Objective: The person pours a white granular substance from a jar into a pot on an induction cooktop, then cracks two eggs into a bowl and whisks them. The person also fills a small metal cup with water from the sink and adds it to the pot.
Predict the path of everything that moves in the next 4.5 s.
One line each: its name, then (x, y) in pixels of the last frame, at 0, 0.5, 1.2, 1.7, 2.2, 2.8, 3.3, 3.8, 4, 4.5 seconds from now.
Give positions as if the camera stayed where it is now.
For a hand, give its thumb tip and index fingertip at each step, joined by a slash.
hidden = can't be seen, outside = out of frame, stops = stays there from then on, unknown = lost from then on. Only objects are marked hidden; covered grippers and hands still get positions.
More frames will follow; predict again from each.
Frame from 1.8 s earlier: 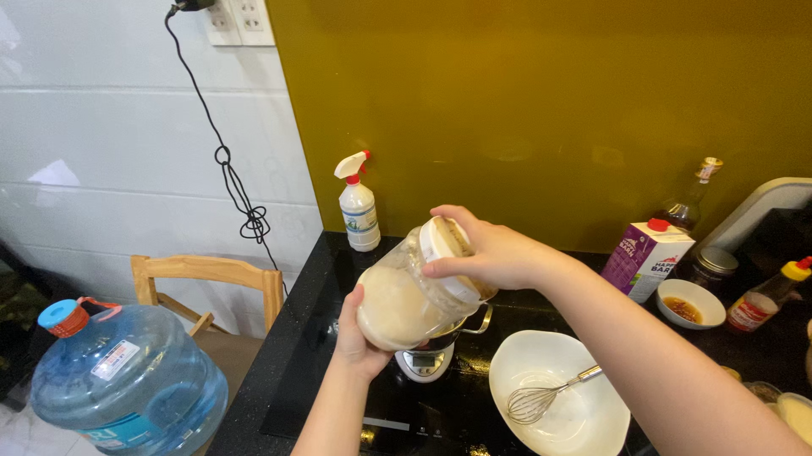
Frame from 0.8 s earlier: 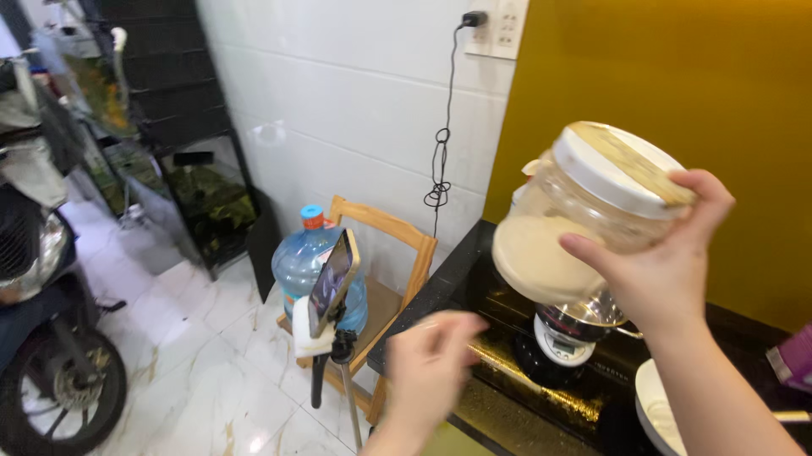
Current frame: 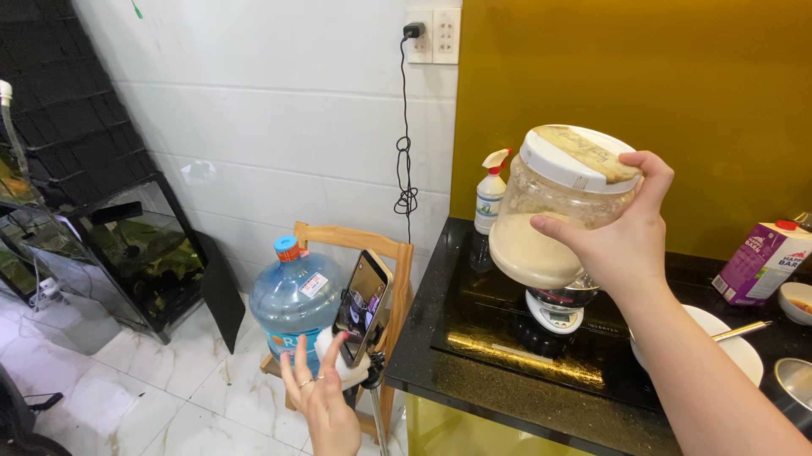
clear plastic jar of white granules: (558, 215) (591, 203) (590, 224) (586, 212) (574, 243) (545, 234) (536, 241) (529, 234) (532, 235) (528, 242)
white jar lid with tape label: (581, 156) (612, 141) (630, 203) (627, 197) (624, 210) (508, 204) stops
small white plastic spoon: hidden hidden hidden hidden (588, 242) hidden hidden (579, 223) stops
left hand: (323, 370)/(336, 338) (452, 416)/(433, 404) (537, 231)/(554, 224) (531, 209)/(558, 215) (516, 227)/(558, 229) (512, 222)/(517, 228) (509, 228)/(505, 230) (497, 227)/(505, 230) (504, 229)/(496, 229) (508, 231)/(488, 222)
right hand: (539, 222)/(627, 160) (573, 210)/(663, 144) (634, 197)/(640, 179) (637, 229)/(629, 164) (636, 197)/(603, 199) (600, 234)/(598, 228) (586, 238)/(582, 235) (596, 221)/(590, 221) (600, 218)/(595, 219) (599, 223)/(597, 223)

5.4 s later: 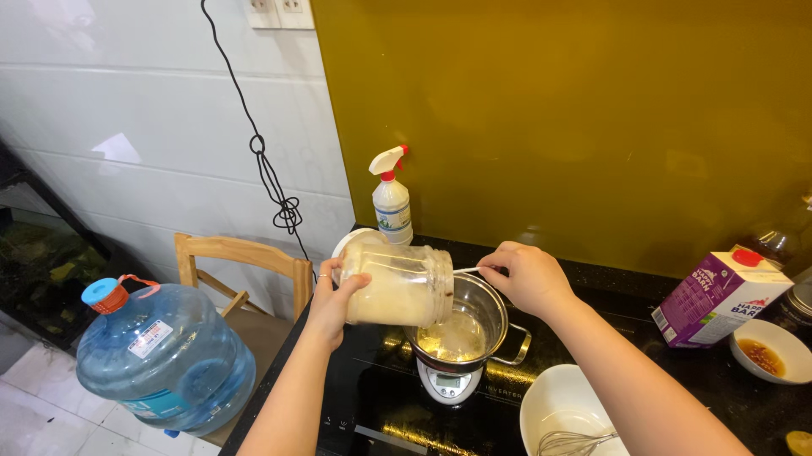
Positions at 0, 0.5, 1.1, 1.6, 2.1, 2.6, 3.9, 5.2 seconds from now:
clear plastic jar of white granules: (395, 285) (397, 285) (398, 281) (400, 284) (399, 284) (390, 284) (417, 256) (566, 303)
white jar lid with tape label: (359, 242) (359, 242) (359, 242) (359, 242) (359, 242) (359, 242) hidden (606, 281)
small white plastic spoon: (462, 270) (463, 270) (462, 272) (432, 274) (443, 270) (468, 286) (454, 236) hidden
left hand: (363, 275)/(350, 260) (368, 276)/(351, 263) (364, 271)/(353, 257) (366, 274)/(357, 260) (368, 275)/(355, 260) (357, 275)/(350, 262) (360, 271)/(397, 254) (471, 292)/(529, 284)
right hand: (483, 271)/(484, 271) (482, 271)/(482, 271) (481, 273)/(480, 273) (462, 280)/(461, 276) (466, 276)/(464, 273) (502, 279)/(497, 273) (451, 227)/(459, 219) (592, 357)/(566, 251)

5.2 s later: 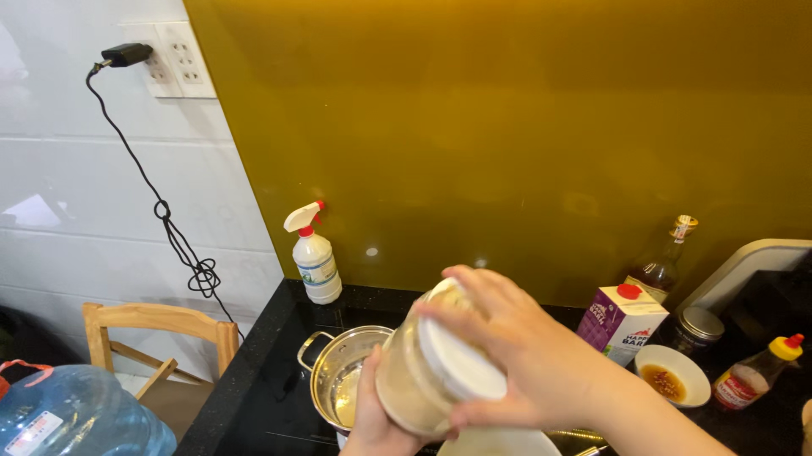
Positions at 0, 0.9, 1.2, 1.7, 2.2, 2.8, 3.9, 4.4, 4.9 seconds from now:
clear plastic jar of white granules: (431, 367) (517, 341) (655, 344) (638, 419) (667, 419) stops
white jar lid with tape label: (462, 345) (587, 302) (680, 300) (664, 392) (687, 401) stops
small steel pot with two handles: (351, 376) (351, 376) (351, 376) (351, 376) (363, 372) (303, 358) (355, 369) (363, 373) (363, 373)
white digital kitchen scale: (343, 441) (343, 441) (343, 441) (343, 441) (343, 441) (372, 390) (525, 390) (541, 397) (541, 397)
left hand: (372, 351)/(432, 337) (513, 429)/(423, 319) (449, 346)/(436, 322) (311, 329)/(300, 321) (323, 376)/(330, 379) (279, 372)/(282, 372) (321, 384)/(318, 392) (301, 399)/(297, 402) outside
right hand: (464, 420)/(432, 313) (558, 290)/(533, 251) (646, 333)/(666, 257) (623, 427)/(623, 352) (450, 401)/(461, 374) (358, 423)/(371, 365) (506, 387)/(515, 346) outside outside

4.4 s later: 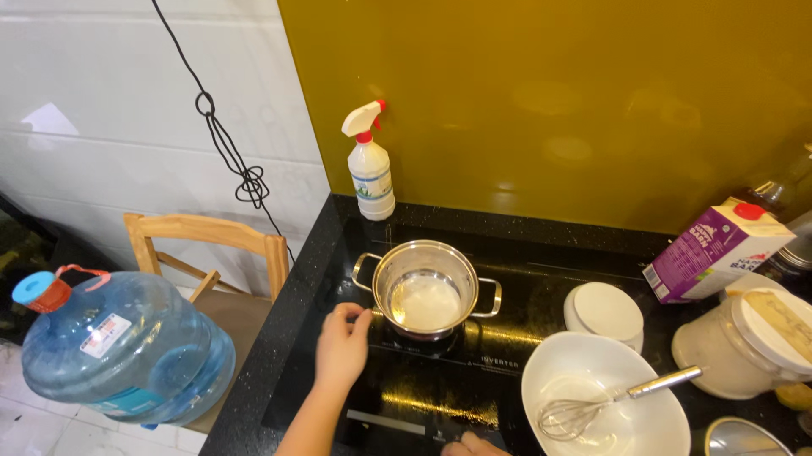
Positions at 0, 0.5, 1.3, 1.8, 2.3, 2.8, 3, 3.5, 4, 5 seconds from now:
left hand: (366, 313)/(360, 315) (359, 368)/(366, 370) (351, 371)/(355, 357) (336, 450)/(334, 430) (366, 449)/(357, 414) (379, 448)/(375, 420) (371, 394)/(363, 384) (343, 287)/(342, 288) (354, 277)/(362, 274) (367, 253)/(358, 277)
right hand: (445, 450)/(444, 442) outside/(457, 430) outside/(461, 449) outside outside/(494, 451) outside (493, 385)/(515, 406) (493, 290)/(486, 300) (489, 293)/(481, 303) (538, 309)/(541, 321)

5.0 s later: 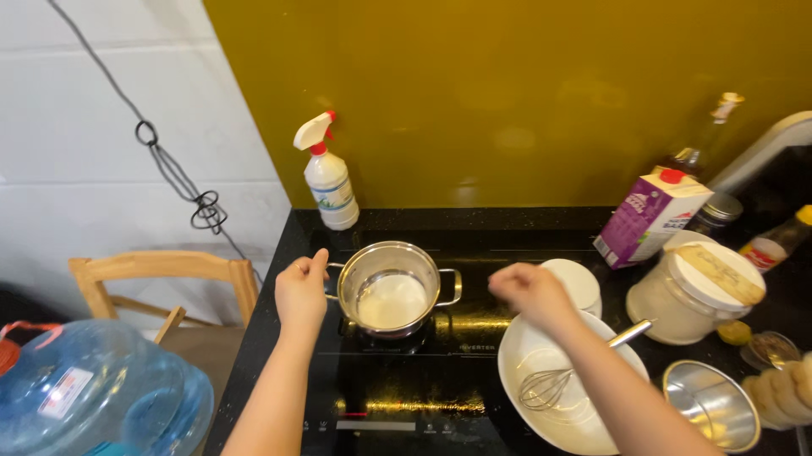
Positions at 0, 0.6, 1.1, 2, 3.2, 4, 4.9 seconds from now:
clear plastic egg carton: hidden outside outside outside outside (811, 331) (806, 366)
left hand: (329, 253)/(324, 278) (628, 443)/(639, 348) (504, 315)/(484, 281) outside (810, 289)/(773, 287) (726, 298)/(718, 311) (669, 323)/(670, 336)
right hand: (494, 280)/(499, 291) (658, 285)/(577, 281) outside outside outside outside (773, 301)/(776, 313)

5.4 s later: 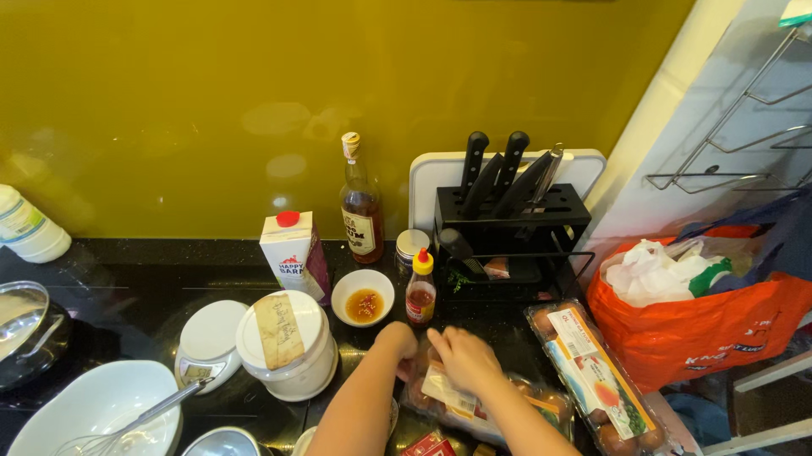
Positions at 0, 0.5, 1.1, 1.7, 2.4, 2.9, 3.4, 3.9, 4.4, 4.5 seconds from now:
clear plastic egg carton: (485, 399) (495, 388) (484, 372) (471, 393) (444, 396) stops
brown egg: hidden hidden hidden hidden (349, 312) (140, 403) (57, 380) (73, 405) (72, 445) hidden
brown egg: hidden hidden hidden hidden hidden (437, 288) outside outside (184, 445) (205, 432)
left hand: (412, 355)/(411, 366) (405, 350)/(402, 354) (423, 348)/(428, 329) (396, 336)/(394, 324) (331, 308)/(352, 314) (99, 383)/(157, 373) (23, 359)/(77, 359) (39, 387)/(96, 384) (72, 410)/(89, 415) (85, 420)/(79, 417)
right hand: (429, 333)/(445, 347) (407, 383)/(434, 373) (453, 407)/(455, 406) (415, 354)/(417, 325) (433, 332)/(442, 309) (431, 284)/(449, 276) outside outside outside/(199, 425) (186, 426)/(216, 415)

